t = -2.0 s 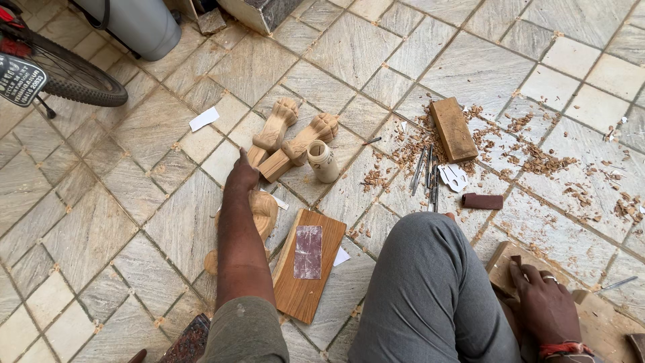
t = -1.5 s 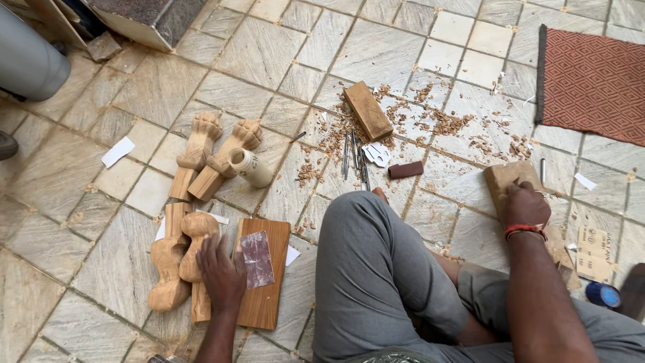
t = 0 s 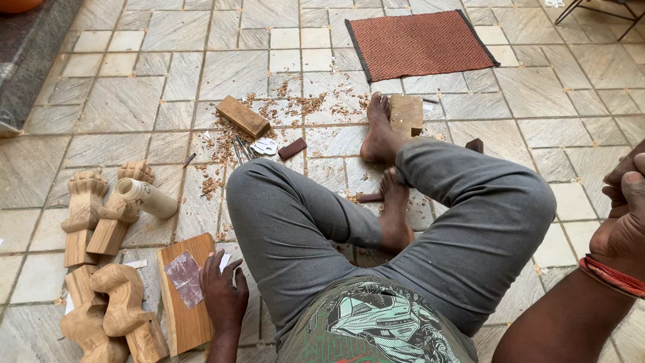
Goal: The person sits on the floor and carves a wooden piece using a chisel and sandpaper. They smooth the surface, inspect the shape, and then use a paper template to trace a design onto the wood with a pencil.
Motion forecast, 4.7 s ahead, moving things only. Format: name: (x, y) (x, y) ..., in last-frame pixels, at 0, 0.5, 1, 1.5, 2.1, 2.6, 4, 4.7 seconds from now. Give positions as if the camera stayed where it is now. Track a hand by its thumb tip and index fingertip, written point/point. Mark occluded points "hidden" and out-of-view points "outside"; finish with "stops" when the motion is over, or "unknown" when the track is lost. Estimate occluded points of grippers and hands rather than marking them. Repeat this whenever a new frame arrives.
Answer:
curved wooden leg with plain rounded foot: (127, 309) (127, 309) (127, 309) (126, 274) (66, 268) (300, 135) (303, 181) (308, 189)
small folded maroon sandpaper: (627, 166) (580, 152) hidden hidden (347, 146) (351, 142) (355, 149) (355, 149)
left hand: (238, 271)/(237, 263) (237, 281)/(236, 273) (128, 315)/(128, 310) (147, 277)/(109, 296) (97, 279)/(49, 292) (301, 147)/(281, 132) (299, 189)/(292, 167) (309, 194)/(301, 170)
right hand: (613, 184)/(616, 181) (463, 114)/(494, 98) (298, 166)/(307, 142) (314, 155)/(316, 145) (352, 149)/(347, 151) (358, 145)/(353, 147) (360, 87)/(355, 85) (483, 111)/(496, 92)

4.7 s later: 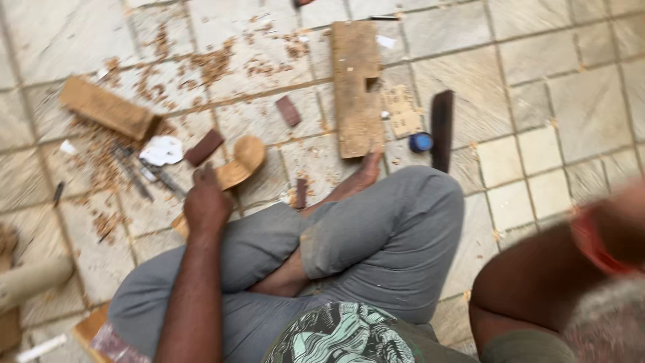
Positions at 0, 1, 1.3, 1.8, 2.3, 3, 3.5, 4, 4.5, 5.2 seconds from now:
curved wooden leg with plain rounded foot: (226, 175) (218, 182) (221, 176) (213, 171) (219, 172) (222, 171) (223, 172) (223, 169) (226, 167) (229, 169)
black and silver pen: (383, 17) (383, 17) (382, 38) (156, 114) (161, 139) (159, 143) (159, 144) (178, 139) (190, 130) (184, 122)
left hand: (227, 194)/(207, 161) (209, 193)/(202, 172) (210, 185)/(201, 159) (217, 191)/(199, 164) (211, 187)/(205, 164) (213, 187)/(208, 164) (213, 185)/(209, 164) (225, 189)/(209, 163) (231, 188)/(213, 162) (233, 188)/(217, 162)
right hand: (463, 124)/(490, 93) (385, 47)/(376, 38) (402, 57)/(404, 41) (261, 104)/(263, 103) (238, 127)/(243, 123) (236, 131)/(243, 127) (240, 136)/(246, 132) (247, 140)/(255, 135) (248, 137)/(254, 134) (241, 126)/(247, 122)

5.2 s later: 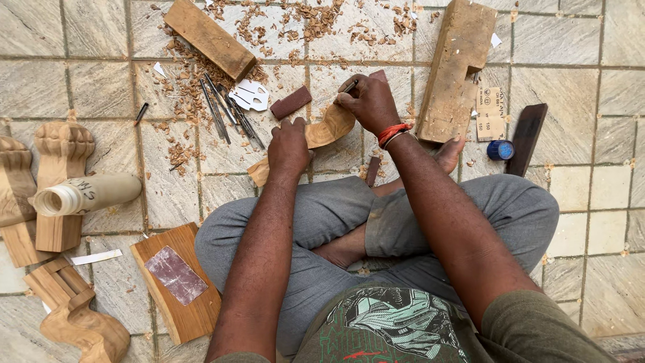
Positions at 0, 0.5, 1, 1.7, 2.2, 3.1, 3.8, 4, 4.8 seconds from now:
curved wooden leg with plain rounded foot: (311, 136) (313, 137) (315, 136) (314, 136) (314, 136) (301, 125) (298, 123) (302, 122) (306, 121)
black and silver pen: (349, 88) (349, 87) (355, 95) (356, 96) (357, 99) (372, 114) (357, 120) (353, 106) (349, 90)
left hand: (312, 156)/(301, 127) (313, 156)/(303, 125) (305, 153)/(302, 124) (305, 153)/(302, 125) (310, 156)/(302, 124) (308, 147)/(299, 116) (311, 140)/(299, 113) stops
right hand: (341, 96)/(346, 93) (342, 98)/(348, 94) (344, 102)/(349, 99) (346, 106)/(352, 103) (347, 111)/(353, 109) (365, 118)/(368, 114) (346, 126)/(351, 123) (343, 111)/(348, 108) (338, 95)/(342, 94)

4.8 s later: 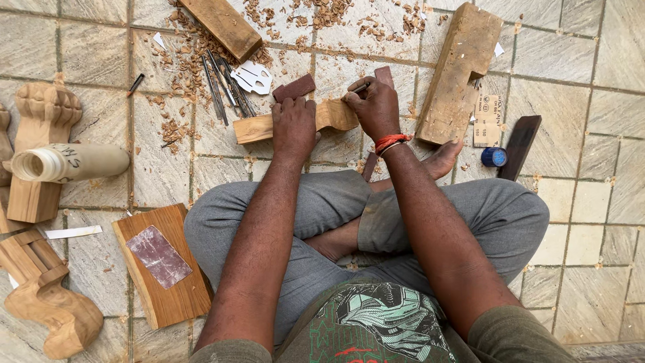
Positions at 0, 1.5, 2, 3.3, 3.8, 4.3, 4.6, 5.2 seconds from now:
curved wooden leg with plain rounded foot: (310, 118) (333, 150) (324, 145) (298, 138) stops
black and silver pen: (358, 90) (428, 121) (378, 124) (369, 118) (370, 112) (375, 107) (371, 106) (380, 99)
white paper cutout template: (252, 78) (252, 78) (271, 77) (340, 126) (339, 123) (342, 119) (343, 115) (340, 111)
left hand: (318, 137)/(306, 109) (347, 146)/(334, 138) (255, 94)/(261, 83) (349, 170)/(343, 148) (326, 131)/(311, 106) (328, 129)/(326, 124) (343, 161)/(338, 131) (347, 151)/(335, 126)
right hand: (347, 94)/(351, 93) (425, 114)/(416, 115) (364, 148)/(379, 105) (357, 123)/(360, 116) (359, 110)/(358, 106) (359, 106)/(363, 102) stops

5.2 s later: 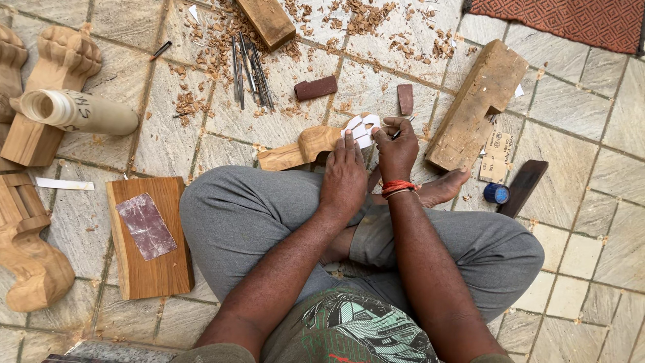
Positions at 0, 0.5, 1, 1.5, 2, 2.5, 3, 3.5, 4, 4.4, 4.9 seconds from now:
black and silver pen: (401, 126) (403, 125) (404, 128) (413, 128) (422, 128) (431, 128) (391, 117) (387, 119) (387, 120) (390, 122) (406, 128)
left hand: (358, 169)/(352, 142) (344, 169)/(341, 156) (350, 153)/(354, 136) (347, 154)/(352, 141) (355, 153)/(360, 134) (355, 162)/(368, 132) (359, 156)/(366, 128) (359, 155)/(367, 128) (362, 156)/(367, 131) (361, 157)/(367, 134) (357, 157)/(367, 134)
right hand: (376, 128)/(386, 122) (374, 128)/(381, 122) (376, 129)/(381, 126) (377, 133)/(378, 132) (377, 137)/(378, 133) (434, 123)/(425, 116) (387, 112)/(378, 112) (376, 115)/(372, 117) (379, 119)/(374, 121) (383, 119)/(379, 121) (406, 121)/(401, 120)

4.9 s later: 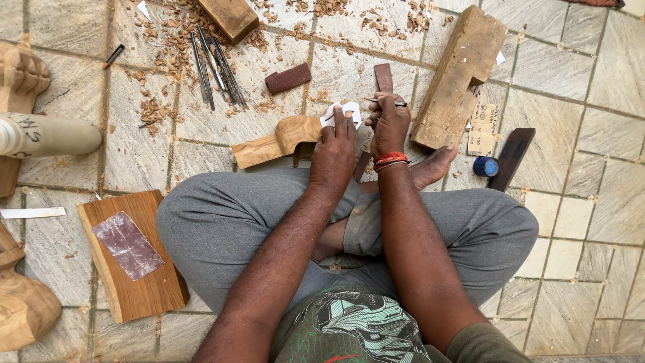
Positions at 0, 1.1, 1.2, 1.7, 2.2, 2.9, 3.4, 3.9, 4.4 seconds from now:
black and silver pen: (386, 102) (371, 109) (370, 109) (379, 107) (373, 108) (382, 112) (377, 116) (383, 116) (384, 111)
right hand: (386, 94)/(380, 93) (362, 107)/(361, 110) (365, 107)/(363, 110) (370, 103)/(368, 108) (364, 103)/(362, 108) (375, 110)/(371, 117) (367, 115)/(367, 121) (376, 112)/(374, 116) (373, 109)/(375, 112)

